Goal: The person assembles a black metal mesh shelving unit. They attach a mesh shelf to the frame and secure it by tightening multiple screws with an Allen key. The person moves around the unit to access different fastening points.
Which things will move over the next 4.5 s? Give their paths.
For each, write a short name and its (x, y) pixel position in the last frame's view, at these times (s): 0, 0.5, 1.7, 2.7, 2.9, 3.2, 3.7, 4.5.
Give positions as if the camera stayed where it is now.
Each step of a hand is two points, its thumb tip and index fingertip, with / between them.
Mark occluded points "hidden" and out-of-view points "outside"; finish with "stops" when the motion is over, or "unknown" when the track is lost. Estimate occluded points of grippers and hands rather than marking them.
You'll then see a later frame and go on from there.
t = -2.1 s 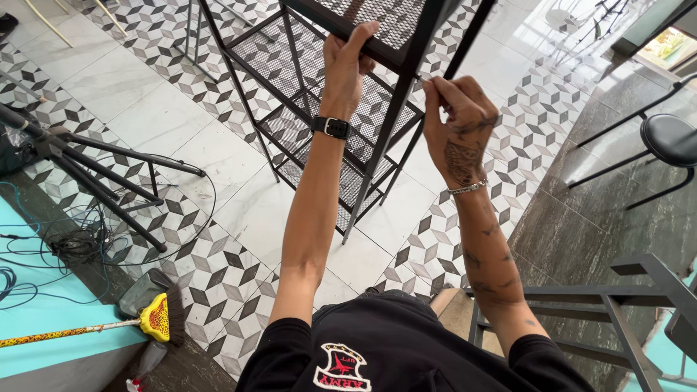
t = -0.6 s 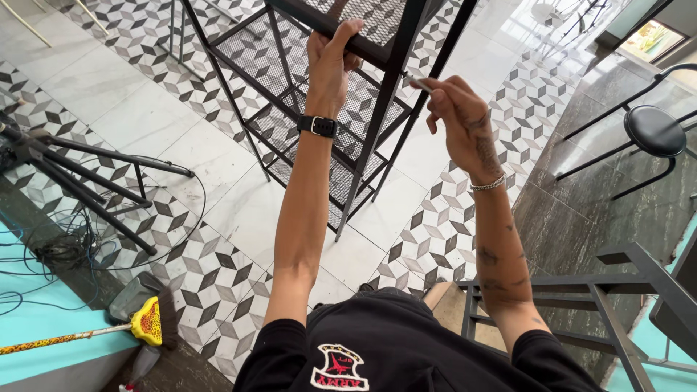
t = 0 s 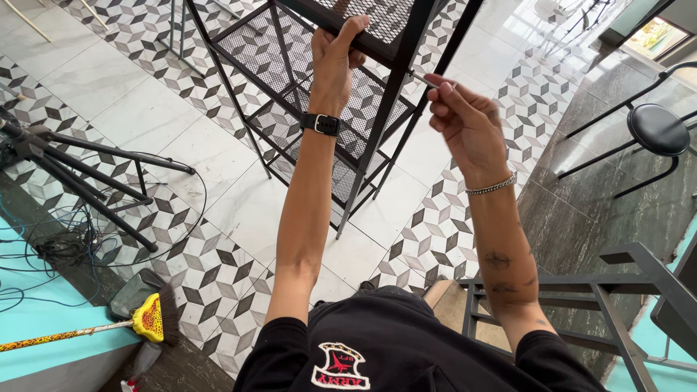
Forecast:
black mesh shelf panel: (368, 13) (373, 19) (371, 20) (376, 30) (377, 30) (378, 26) (376, 29) (371, 15)
left hand: (364, 25)/(352, 48) (363, 21)/(351, 41) (363, 24)/(348, 44) (360, 21)/(356, 45) (359, 19)/(355, 43) (360, 20)/(364, 35) (359, 20)/(357, 36) (363, 23)/(349, 48)
right hand: (447, 85)/(431, 77) (448, 90)/(429, 77) (439, 86)/(428, 73) (468, 82)/(438, 89) (451, 90)/(435, 75) (435, 106)/(437, 85) (434, 89)/(422, 81) (451, 92)/(430, 97)

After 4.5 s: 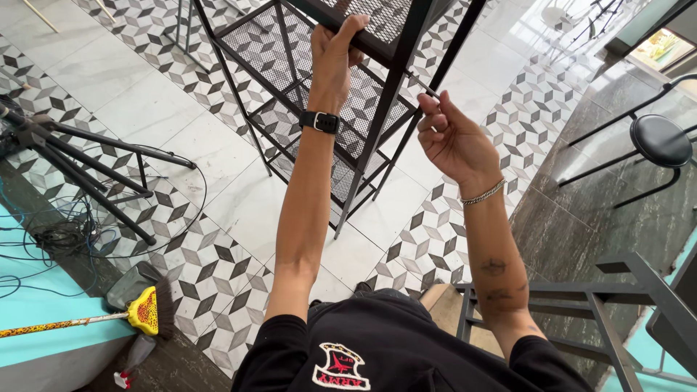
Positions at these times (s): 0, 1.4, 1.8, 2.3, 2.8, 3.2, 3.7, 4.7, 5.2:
black mesh shelf panel: (372, 14) (375, 26) (376, 29) (326, 46) (316, 68) (324, 83) stops
small black screws: (409, 74) hidden (419, 82) (425, 107) (413, 122) (402, 111) (402, 137) (401, 183) hidden
left hand: (364, 21)/(350, 46) (357, 17)/(362, 34) (357, 21)/(352, 41) (341, 61)/(336, 73) (353, 98)/(346, 103) (347, 115)/(338, 119) (344, 141)/(330, 143) (393, 174)/(411, 170) (474, 144)/(480, 138)
right hand: (449, 93)/(428, 97) (403, 71)/(415, 77) (426, 88)/(431, 93) (432, 109)/(429, 118) (418, 125)/(416, 133) (404, 113)/(403, 119) (390, 129)/(386, 135) (407, 178)/(413, 171) (502, 133)/(513, 120)

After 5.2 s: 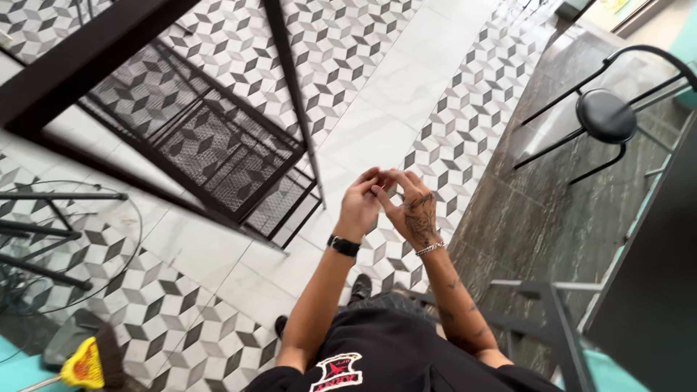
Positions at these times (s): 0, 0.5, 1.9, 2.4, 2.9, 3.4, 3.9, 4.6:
small black screws: hidden hidden hidden (292, 44) outside outside outside outside
left hand: (371, 181)/(377, 173) (364, 162)/(371, 163) (323, 42)/(326, 37) (282, 49)/(284, 45) outside outside outside outside
right hand: (374, 188)/(385, 172) (407, 157)/(414, 156) outside outside/(274, 3) outside outside outside outside

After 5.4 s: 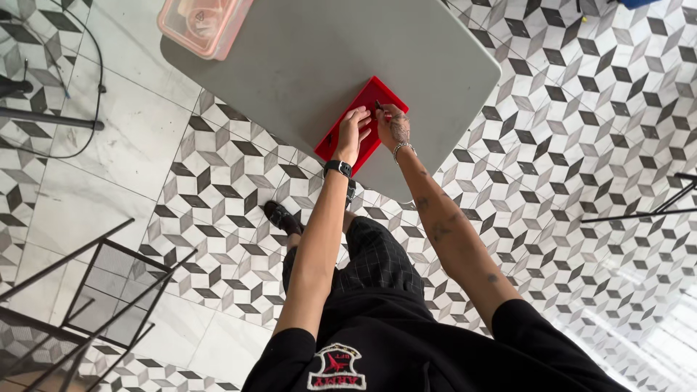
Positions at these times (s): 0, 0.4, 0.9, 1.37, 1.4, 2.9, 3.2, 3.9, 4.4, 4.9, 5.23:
left hand: (359, 110)/(365, 105) (356, 120)/(362, 114) (356, 194)/(351, 174) (286, 267)/(282, 254) (279, 273)/(276, 262) outside outside outside outside outside outside
right hand: (378, 108)/(379, 106) (387, 120)/(387, 116) (359, 185)/(354, 175) (269, 269)/(264, 258) (259, 279)/(253, 268) outside outside outside outside outside outside

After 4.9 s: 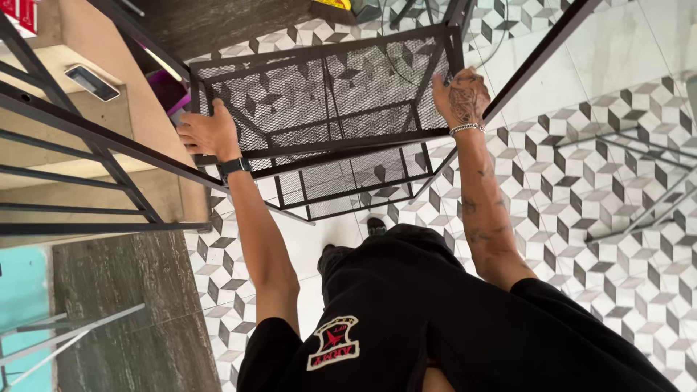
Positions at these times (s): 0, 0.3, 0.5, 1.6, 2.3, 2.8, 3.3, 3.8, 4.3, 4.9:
black mesh shelf panel: (327, 95) (337, 98) (338, 104) (527, 256) (566, 252) (556, 225) (538, 215) (536, 209) (547, 201) (547, 201)
left hand: (219, 101)/(189, 117) (212, 99)/(184, 115) (206, 97)/(170, 114) (488, 183)/(463, 159) (536, 182)/(524, 163) (541, 162)/(534, 152) (525, 172)/(521, 163) (519, 172)/(515, 161) (532, 179)/(528, 171) (557, 195)/(548, 191)
right hand: (435, 72)/(470, 75) (428, 94)/(462, 104) (428, 119)/(464, 129) (625, 367)/(628, 391) (652, 341)/(656, 353) (606, 286)/(606, 290) (569, 258)/(573, 262) (562, 249)/(562, 252) (573, 238)/(570, 243) (612, 227)/(603, 224)

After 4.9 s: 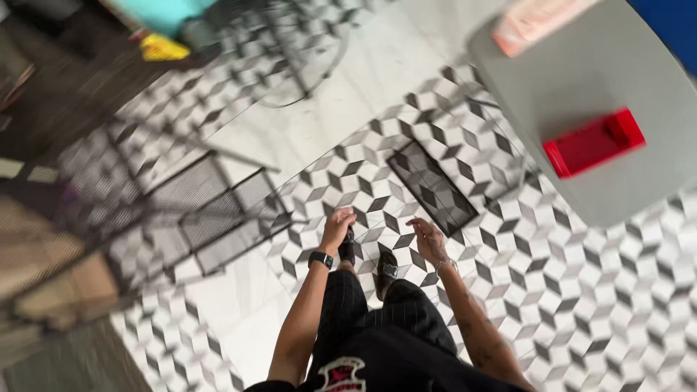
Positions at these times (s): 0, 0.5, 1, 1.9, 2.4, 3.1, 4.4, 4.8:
silver Allen key: hidden hidden (216, 207) (188, 196) (169, 206) (177, 200) (179, 196) (175, 199)
left hand: (352, 212)/(352, 207) (243, 267)/(238, 262) (168, 251)/(124, 250) (179, 207)/(129, 203) stops
right hand: (415, 226)/(410, 225) (321, 221)/(312, 223) (220, 206)/(213, 204) (188, 198)/(189, 195) (176, 204)/(171, 202) (187, 202)/(175, 197) (182, 191)/(180, 193) (175, 186)/(177, 197)

